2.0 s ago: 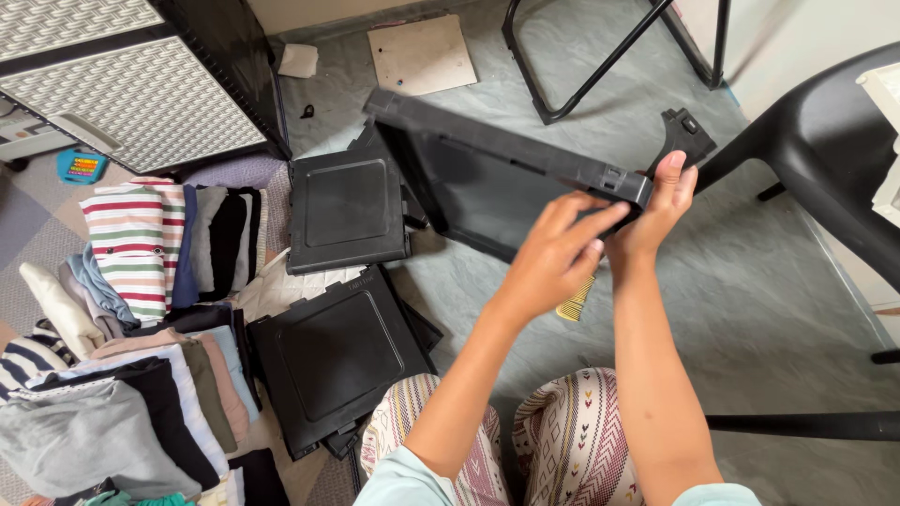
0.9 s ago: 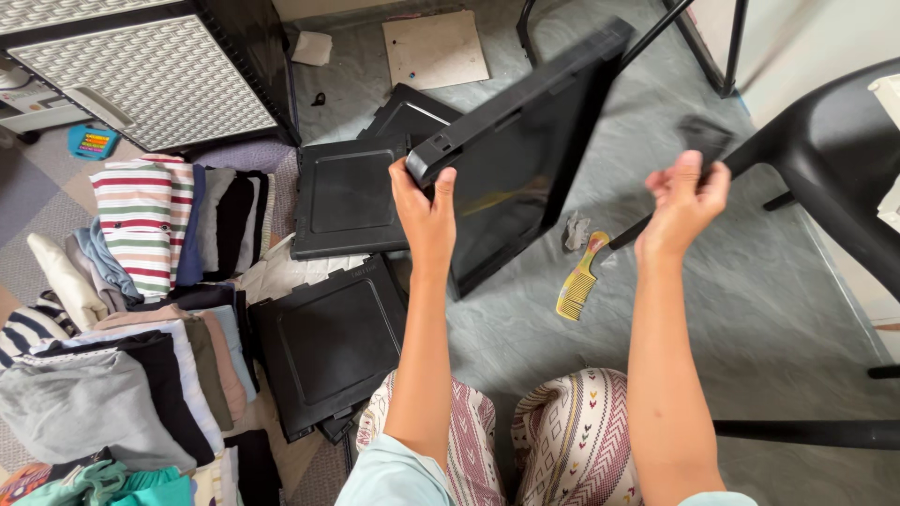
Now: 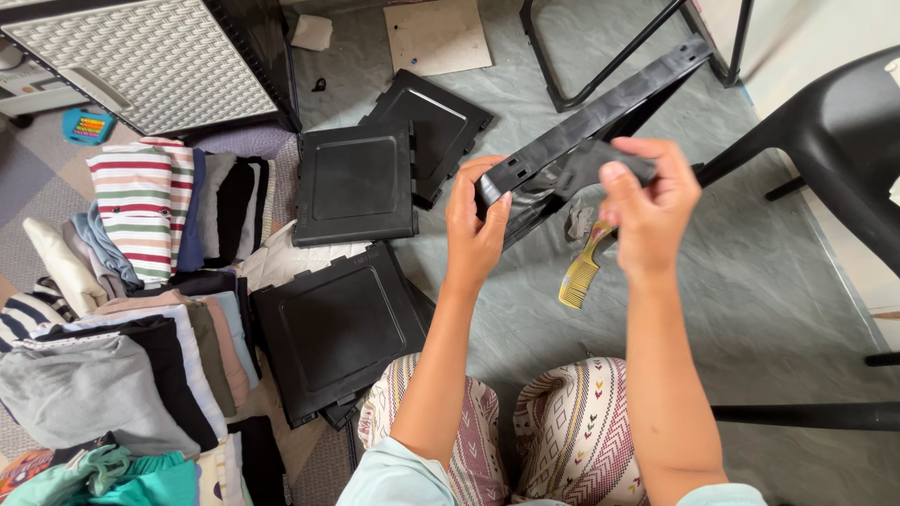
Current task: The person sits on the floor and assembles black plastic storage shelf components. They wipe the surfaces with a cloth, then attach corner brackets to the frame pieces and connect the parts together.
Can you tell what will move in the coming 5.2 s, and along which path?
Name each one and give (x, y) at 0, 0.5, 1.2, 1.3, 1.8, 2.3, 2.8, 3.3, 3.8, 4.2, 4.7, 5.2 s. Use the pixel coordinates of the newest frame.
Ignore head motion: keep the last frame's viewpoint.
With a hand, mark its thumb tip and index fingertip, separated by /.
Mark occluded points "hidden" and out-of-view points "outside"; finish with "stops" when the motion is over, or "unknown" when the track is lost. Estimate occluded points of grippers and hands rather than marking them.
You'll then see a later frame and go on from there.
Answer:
large black plastic shelf base panel: (577, 141) (557, 129) (570, 159) (558, 165) (576, 184) (526, 209) (514, 212) (489, 214) stops
black plastic corner leg bracket: (605, 164) (600, 151) (709, 177) (707, 173) (783, 133) (709, 162) (684, 164) (652, 146) (655, 170) (661, 183) (665, 190) (659, 178)
left hand: (507, 195)/(501, 170) (540, 202)/(518, 184) (651, 277)/(685, 239) (647, 247)/(676, 219) (659, 143)/(615, 129) (646, 163)/(622, 145) (623, 166)/(622, 134) (625, 159)/(597, 118) (624, 184)/(611, 136) (632, 198)/(613, 151) (633, 204)/(618, 140) (620, 187)/(607, 132)
right hand: (610, 163)/(621, 149) (616, 156)/(622, 136) (752, 184)/(743, 179) (751, 178)/(743, 174) (808, 149)/(812, 147) (724, 161)/(726, 173) (691, 158)/(704, 165) (639, 158)/(659, 114) (636, 196)/(659, 118) (645, 211)/(659, 129) (727, 173)/(670, 134) (645, 181)/(676, 167)

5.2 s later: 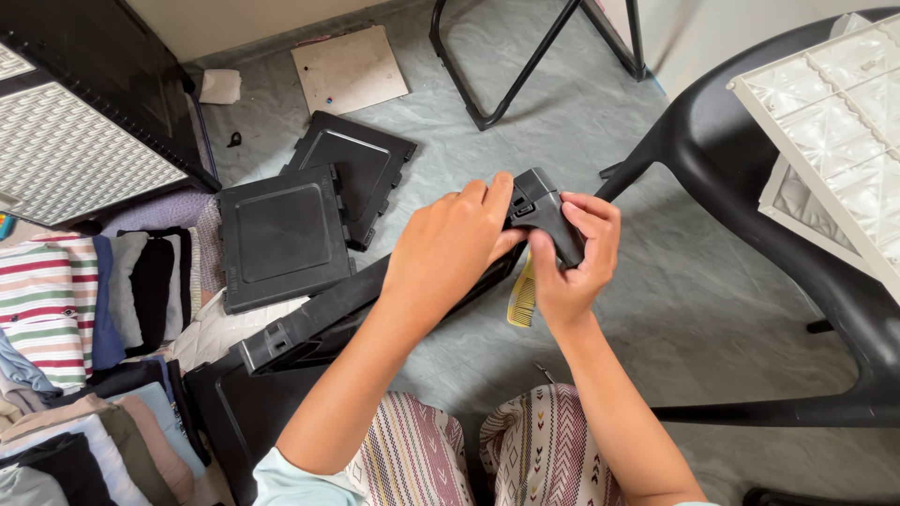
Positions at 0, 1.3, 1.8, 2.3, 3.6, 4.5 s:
large black plastic shelf base panel: (394, 292) (397, 295) (397, 308) (405, 296) (420, 235) (435, 251)
black plastic corner leg bracket: (551, 225) (551, 230) (552, 249) (567, 239) (553, 141) hidden
left hand: (519, 237)/(494, 187) (535, 251)/(507, 202) (540, 272)/(497, 244) (549, 255)/(500, 232) (352, 284)/(345, 277) (410, 313)/(409, 307)
right hand: (538, 230)/(565, 212) (562, 219)/(542, 182) (572, 235)/(547, 208) (588, 212)/(559, 193) (510, 243)/(531, 196) (557, 422)/(573, 396)

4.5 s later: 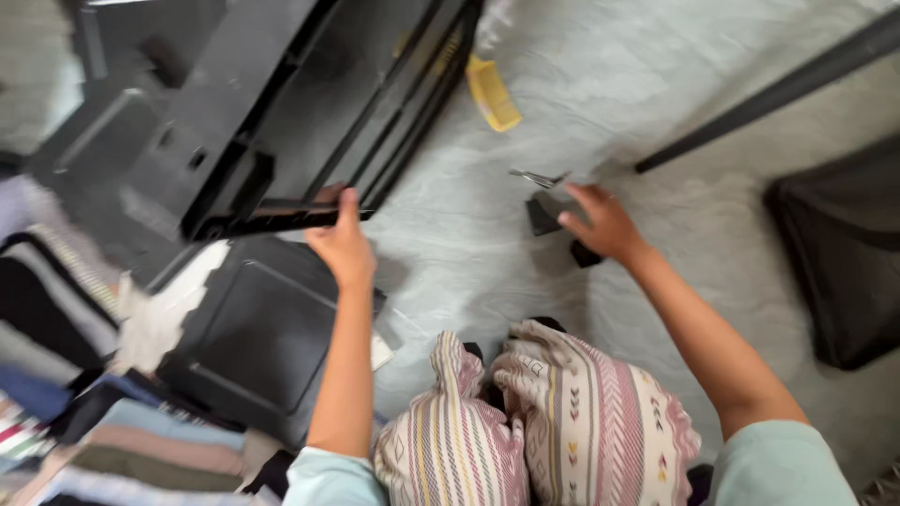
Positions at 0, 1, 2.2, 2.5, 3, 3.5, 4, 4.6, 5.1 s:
large black plastic shelf base panel: (330, 98) (331, 68) (323, 80) (322, 75) outside outside outside outside (267, 59)
black plastic corner leg bracket: (585, 253) (477, 136) (313, 107) (354, 74) (347, 135) (365, 185) (369, 190) (333, 199) (327, 223)
left hand: (348, 192)/(343, 186) (307, 188)/(238, 161) (195, 153)/(181, 86) (221, 163)/(211, 104) (308, 181)/(307, 150) (305, 190)/(258, 115) (319, 186)/(272, 119) (409, 216)/(211, 137) (359, 245)/(251, 132)
right hand: (561, 220)/(566, 186) (488, 130)/(490, 119) (378, 100)/outside (365, 125)/outside (360, 173)/(347, 61) (376, 219)/(450, 177) (373, 218)/(439, 169) (420, 187)/(343, 137) (335, 168)/(202, 24)

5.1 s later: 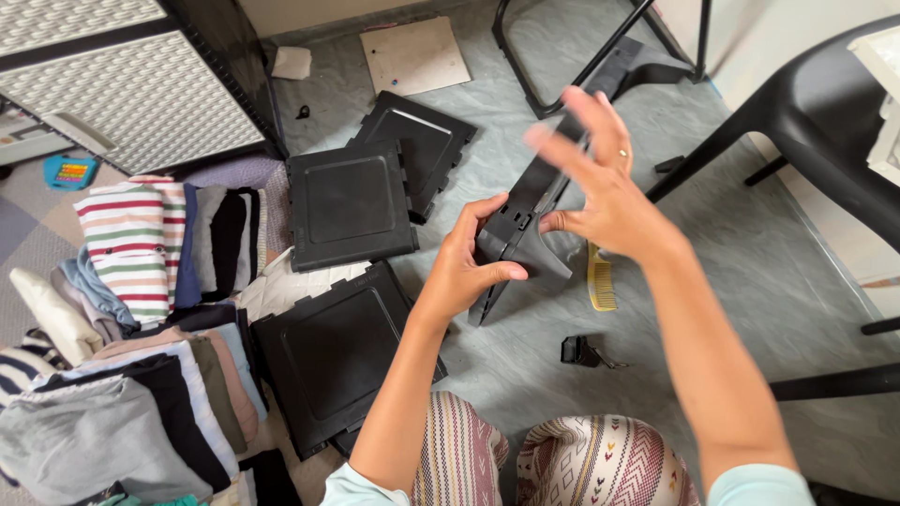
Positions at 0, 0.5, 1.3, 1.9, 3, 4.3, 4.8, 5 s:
large black plastic shelf base panel: (548, 176) (578, 156) (585, 167) (591, 174) (534, 180) (495, 208) (471, 211) (473, 212)
black plastic corner leg bracket: (654, 73) (704, 89) (722, 120) (726, 126) (679, 73) hidden hidden hidden
black plastic corner leg bracket: (534, 253) (508, 233) (502, 235) (510, 242) (447, 174) (417, 112) (400, 129) hidden
black plastic corner leg bracket: (579, 351) (579, 351) (579, 351) (579, 351) (579, 351) (579, 351) (579, 351) (573, 330)
left hand: (528, 278)/(507, 198) (537, 291)/(466, 172) (527, 273)/(478, 190) (535, 278)/(487, 197) (460, 220)/(451, 227) (451, 280)/(442, 272) (442, 279)/(434, 273) (443, 275)/(435, 268)
right hand: (537, 236)/(534, 150) (518, 215)/(515, 166) (509, 215)/(523, 172) (518, 221)/(528, 179) (542, 207)/(581, 159) (592, 260)/(591, 266) (578, 360)/(580, 319) (570, 346)/(574, 314)

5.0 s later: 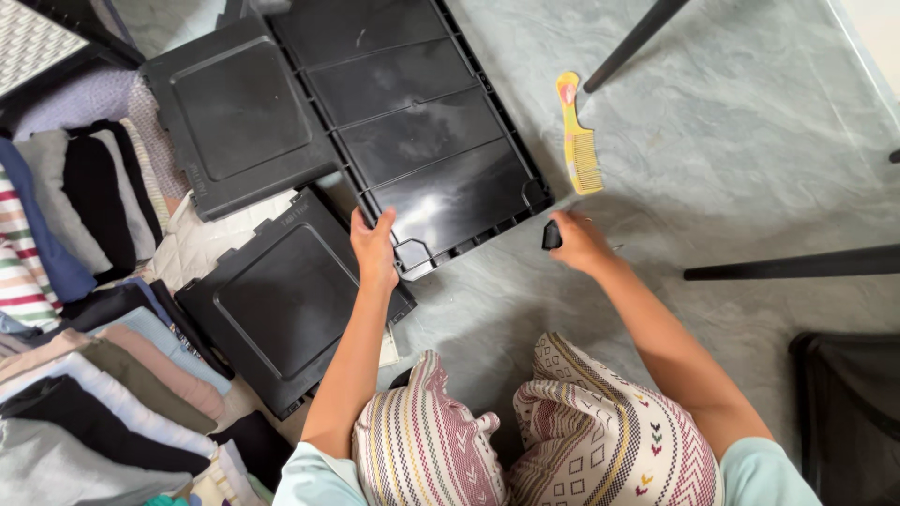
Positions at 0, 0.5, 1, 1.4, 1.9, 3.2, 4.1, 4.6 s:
large black plastic shelf base panel: (408, 119) (412, 112) (418, 109) (417, 105) (414, 115) (423, 194) (436, 114) (375, 13)
black plastic corner leg bracket: hidden outside (438, 29) (428, 19) (426, 14) hidden hidden hidden
black plastic corner leg bracket: (553, 235) (534, 197) (469, 238) (472, 240) (455, 233) (503, 106) (511, 14) (493, 68)
left hand: (389, 209)/(379, 201) (411, 182)/(390, 157) (409, 162)/(417, 151) (414, 163)/(422, 139) (407, 158)/(415, 132) (406, 42)/outside (422, 32)/outside (418, 84)/outside
right hand: (551, 251)/(552, 215) (523, 224)/(534, 167) (480, 264)/(460, 193) (475, 270)/(467, 219) (467, 259)/(450, 207) (494, 152)/(491, 43) (459, 63)/outside (507, 104)/(492, 49)

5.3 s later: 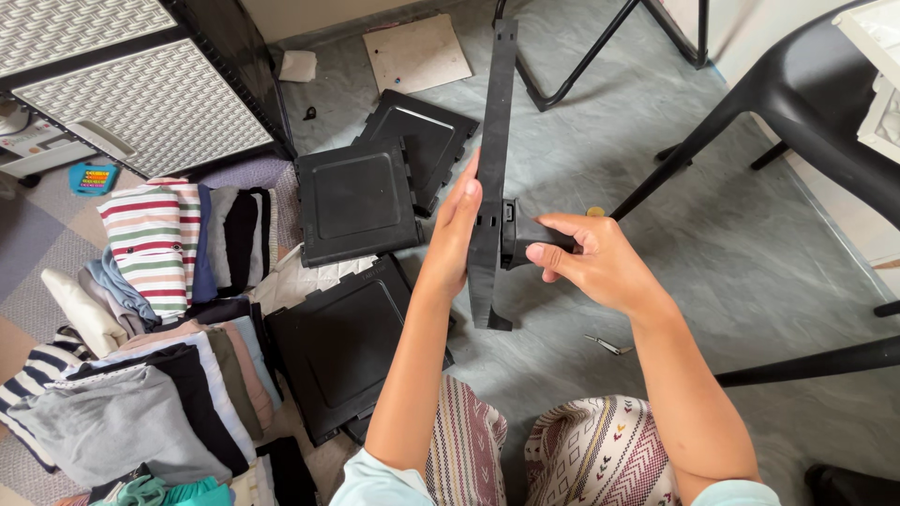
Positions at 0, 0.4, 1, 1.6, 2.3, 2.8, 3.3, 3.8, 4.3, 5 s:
large black plastic shelf base panel: (495, 162) (494, 164) (493, 165) (483, 161) (503, 160) (478, 163) (499, 157) (500, 167) (469, 171) (443, 160)
black plastic corner leg bracket: (532, 238) (531, 243) (532, 241) (516, 238) (536, 240) (552, 247) (543, 252) (552, 263) (552, 259) (523, 232)
left hand: (477, 178)/(486, 145) (470, 183)/(481, 152) (464, 179)/(480, 148) (455, 179)/(472, 146) (476, 174)/(492, 141) (498, 194)/(485, 162) (476, 188)/(485, 154) (499, 206)/(492, 166) (491, 216)/(473, 178) (457, 196)/(460, 159)
right hand: (529, 252)/(534, 222) (526, 260)/(526, 235) (520, 260)/(526, 226) (504, 260)/(514, 229) (530, 183)/(521, 222) (535, 195)/(549, 229) (529, 230)/(521, 240) (546, 244)/(544, 240) (551, 233)/(547, 240) (475, 285)/(508, 241)

